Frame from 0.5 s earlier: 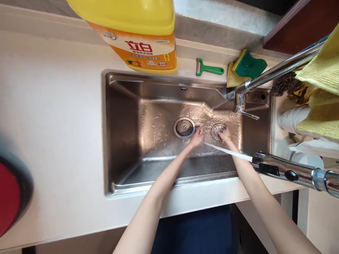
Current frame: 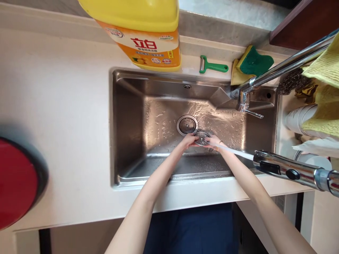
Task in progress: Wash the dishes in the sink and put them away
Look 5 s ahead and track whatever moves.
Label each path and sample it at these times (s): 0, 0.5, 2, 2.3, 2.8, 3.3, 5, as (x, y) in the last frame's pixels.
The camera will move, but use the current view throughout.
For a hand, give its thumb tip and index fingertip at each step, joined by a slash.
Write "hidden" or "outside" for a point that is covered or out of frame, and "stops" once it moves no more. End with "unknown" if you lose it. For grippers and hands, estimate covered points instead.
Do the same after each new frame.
round metal sink strainer: (201, 138) (206, 137) (199, 136) (192, 138) (180, 132) (171, 131) (177, 133)
left hand: (201, 138)/(200, 136) (203, 134)/(204, 134) (200, 130)/(202, 132) (193, 133)/(194, 133) (180, 127)/(178, 127) (171, 125)/(169, 126) (177, 128)/(176, 128)

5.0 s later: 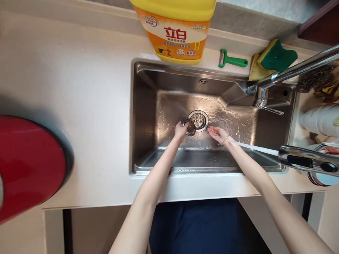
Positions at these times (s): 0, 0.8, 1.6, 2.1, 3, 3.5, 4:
round metal sink strainer: (189, 127) (224, 134) (228, 137) (224, 135) (197, 122) stops
left hand: (189, 122)/(187, 123) (226, 127)/(218, 127) (230, 129)/(231, 122) (226, 127)/(228, 122) (191, 121)/(192, 126) (168, 126)/(170, 122) (151, 148)/(156, 141)

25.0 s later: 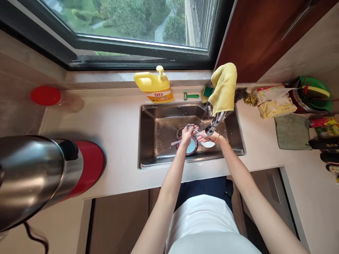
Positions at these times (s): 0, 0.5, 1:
metal spoon: (198, 133) (208, 137) (252, 131)
left hand: (196, 125)/(194, 124) (201, 130)/(199, 132) (225, 142)/(224, 141)

